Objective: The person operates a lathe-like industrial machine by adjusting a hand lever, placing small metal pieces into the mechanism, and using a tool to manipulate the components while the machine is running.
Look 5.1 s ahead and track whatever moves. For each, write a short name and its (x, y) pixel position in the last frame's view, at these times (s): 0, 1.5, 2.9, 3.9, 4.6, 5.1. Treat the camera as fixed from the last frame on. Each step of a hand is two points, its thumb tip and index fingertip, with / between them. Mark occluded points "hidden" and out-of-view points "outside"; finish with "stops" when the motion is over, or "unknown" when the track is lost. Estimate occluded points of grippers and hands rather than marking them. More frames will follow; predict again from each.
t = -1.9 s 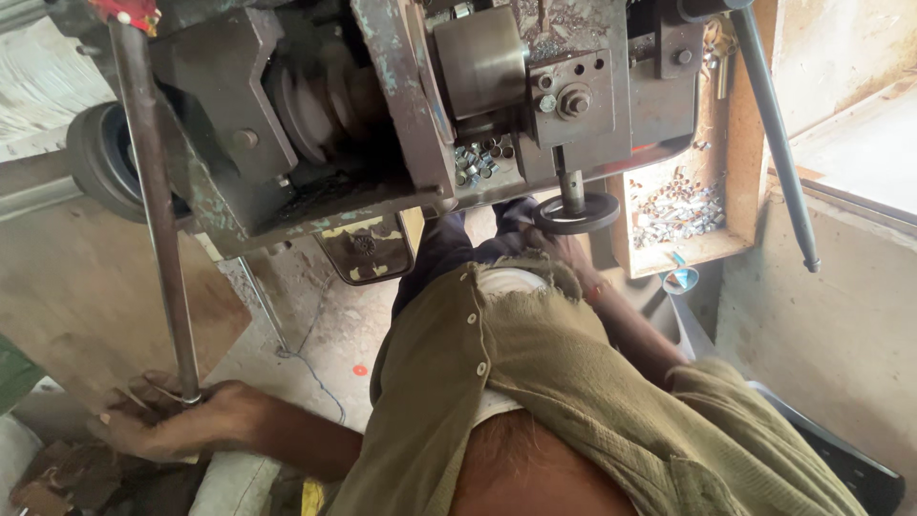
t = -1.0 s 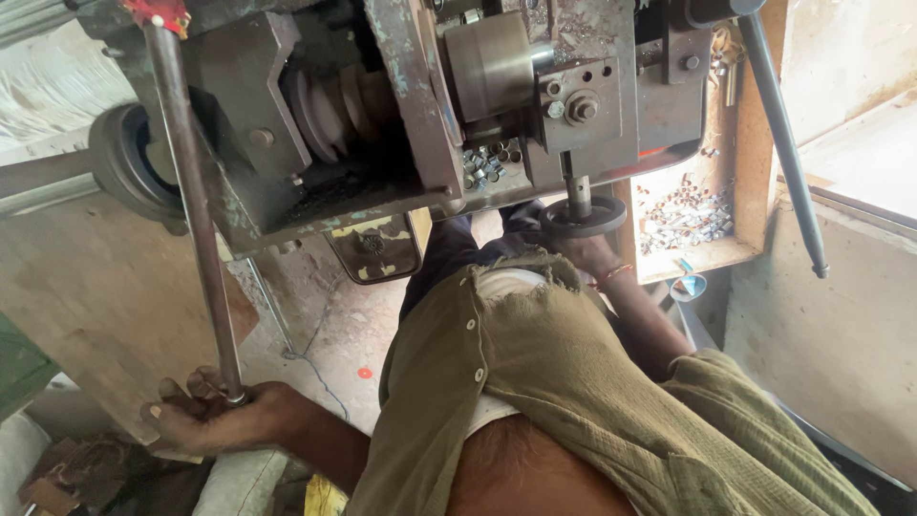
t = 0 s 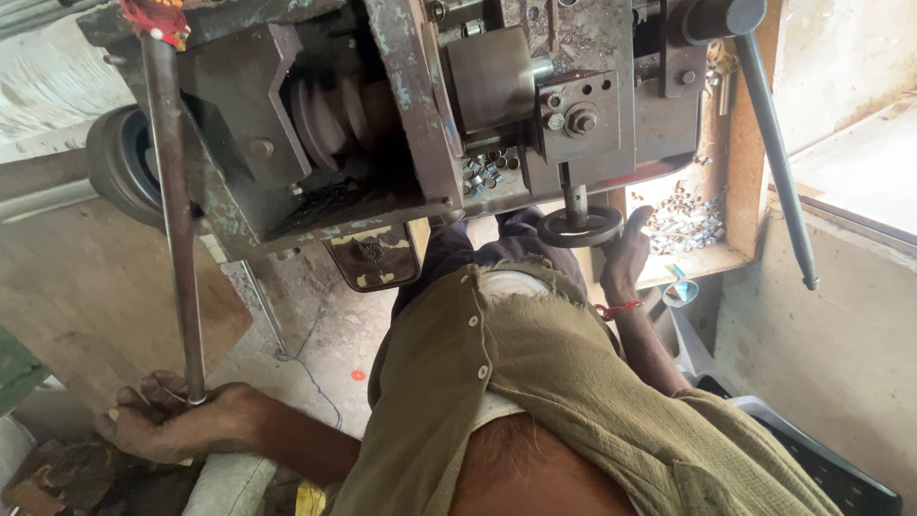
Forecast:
long steel lever: (176, 215) (184, 214) (182, 220) (186, 219) (186, 224) (202, 219)
left hand: (124, 419)/(96, 406) (158, 406)/(110, 425) (124, 424)/(116, 397) (134, 430)/(120, 399) (129, 436)/(117, 404) (158, 418)/(138, 407)
right hand: (653, 215)/(605, 238) (546, 246)/(543, 225) (651, 206)/(601, 231) (556, 257)/(549, 247) (599, 228)/(583, 222) (584, 236)/(583, 218)

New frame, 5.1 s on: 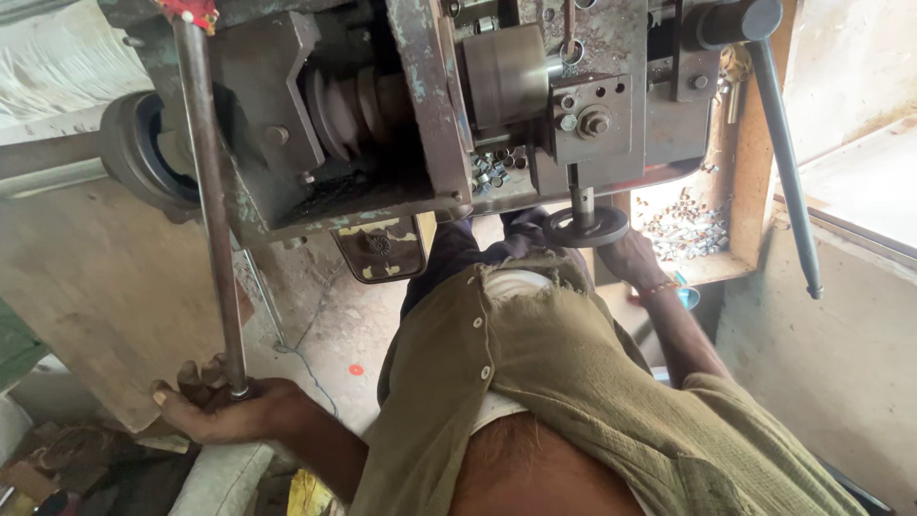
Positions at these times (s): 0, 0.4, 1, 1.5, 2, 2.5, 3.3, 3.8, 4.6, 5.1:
left hand: (167, 402)/(146, 391) (215, 370)/(172, 390) (125, 413)/(121, 384) (127, 411)/(118, 386) (129, 405)/(127, 383) (130, 405)/(119, 384) (140, 411)/(132, 390) (124, 404)/(135, 382) stops
right hand: (591, 235)/(590, 218) (569, 230)/(571, 224) (541, 230)/(541, 229) (562, 243)/(557, 233) (663, 214)/(627, 247) (661, 204)/(607, 216) (558, 226)/(551, 223) (604, 243)/(595, 227) (663, 211)/(617, 243) (600, 236)/(603, 234)

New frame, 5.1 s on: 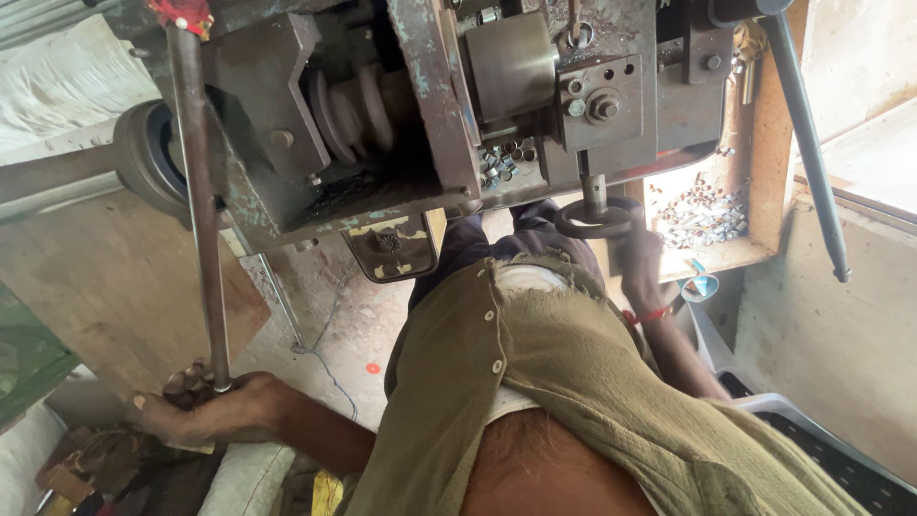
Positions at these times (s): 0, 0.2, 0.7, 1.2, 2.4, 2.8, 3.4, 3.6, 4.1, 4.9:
long steel lever: (203, 208) (200, 202) (219, 213) (202, 213) (209, 206) (201, 204) (221, 212) (225, 217) (208, 218) (207, 214)
left hand: (142, 401)/(152, 381) (140, 401)/(145, 382) (176, 415)/(156, 394) (137, 410)/(142, 384) (151, 408)/(152, 383) (176, 394)/(126, 409) (171, 409)/(185, 386) (165, 414)/(179, 389) (143, 424)/(143, 392) (153, 419)/(150, 390)
right hand: (609, 228)/(612, 227) (552, 217)/(550, 218) (591, 226)/(593, 212) (601, 220)/(596, 211) (616, 219)/(603, 218) (614, 243)/(602, 228) (558, 226)/(549, 223) (555, 224)/(561, 229) (572, 227)/(572, 215) (675, 194)/(619, 205)

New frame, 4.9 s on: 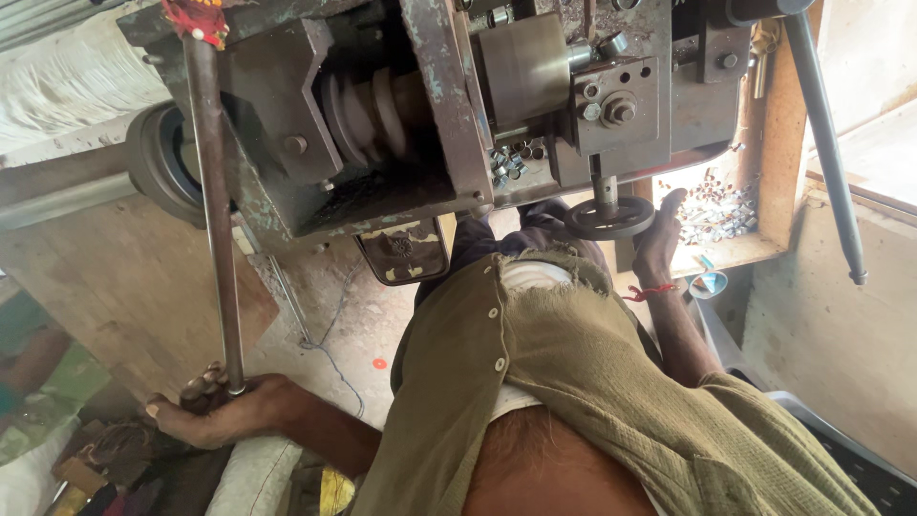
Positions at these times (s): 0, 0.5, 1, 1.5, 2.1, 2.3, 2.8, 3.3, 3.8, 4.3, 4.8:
long steel lever: (218, 214) (217, 214) (213, 214) (234, 206) (235, 216) (247, 221) (254, 238) (254, 238) (252, 224) (256, 216) (245, 225)
black handwheel: (609, 218) (609, 217) (606, 219) (607, 216) (597, 214) (597, 210) (588, 201) (587, 201) (588, 202) (600, 195) (602, 194)
left hand: (165, 418)/(161, 389) (164, 420)/(158, 389) (169, 412)/(154, 390) (199, 400)/(188, 383) (229, 391)/(234, 369) (239, 377)/(257, 369) (248, 365)/(270, 359) (243, 362)/(237, 343) (257, 365)/(261, 348) (244, 360)/(252, 342) (186, 416)/(215, 355)
right hand: (686, 196)/(629, 206) (682, 188)/(623, 201) (634, 225)/(622, 220) (599, 210)/(610, 201) (570, 221)/(569, 215) (557, 223)/(558, 210) (574, 214)/(568, 202) (589, 208)/(580, 199) (594, 207)/(577, 199) (604, 203)/(591, 200) (550, 206)/(558, 200)

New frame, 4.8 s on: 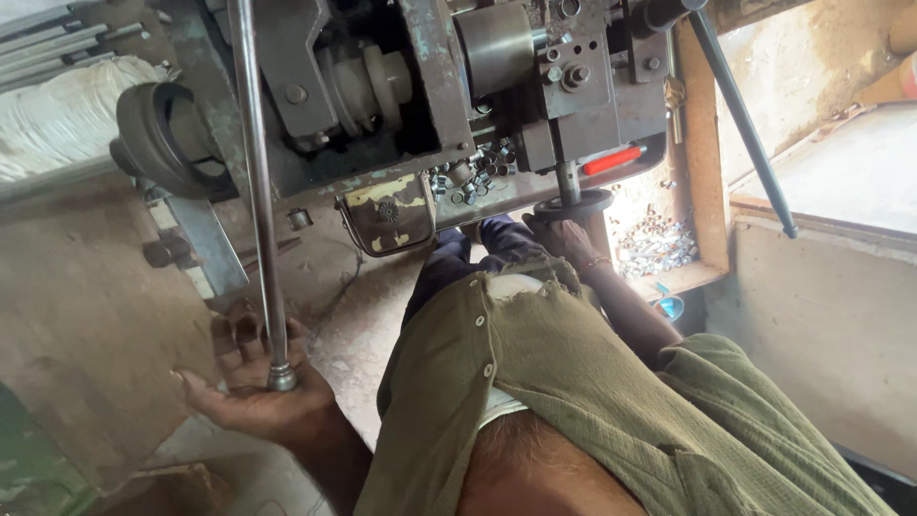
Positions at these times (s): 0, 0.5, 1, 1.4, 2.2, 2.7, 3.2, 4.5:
long steel lever: (261, 186) (262, 179) (213, 177) (199, 179) (188, 180) (191, 189) (189, 192) (207, 179)
left hand: (179, 384)/(213, 325) (189, 375)/(192, 335) (125, 387)/(137, 363) (111, 396)/(103, 373) (98, 379)/(109, 361) (105, 379)/(107, 370) (105, 385)/(112, 371) (142, 371)/(120, 362)
right hand: (529, 218)/(534, 216) (537, 218)/(545, 205) (531, 224)/(540, 222) (533, 226)/(536, 214) (578, 210)/(569, 205) (630, 185)/(591, 216) (637, 182)/(602, 224) (566, 224)/(559, 215)

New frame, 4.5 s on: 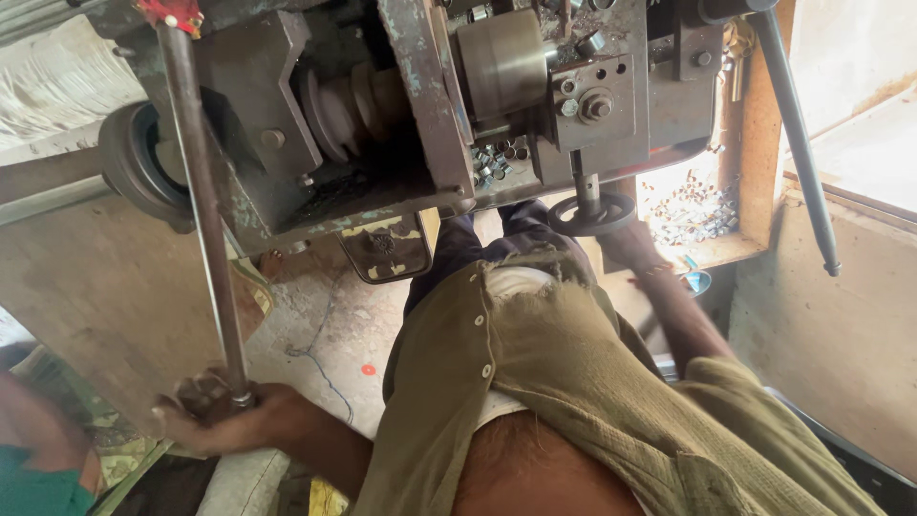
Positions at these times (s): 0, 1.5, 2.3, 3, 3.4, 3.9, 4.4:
left hand: (168, 419)/(150, 401) (145, 421)/(153, 402) (148, 422)/(145, 387) (128, 428)/(147, 401) (140, 424)/(147, 397) stops
right hand: (589, 223)/(583, 210) (664, 192)/(607, 204) (555, 228)/(545, 210) (570, 223)/(569, 209) (667, 200)/(612, 207) (668, 190)/(610, 199) (585, 215)/(580, 213)

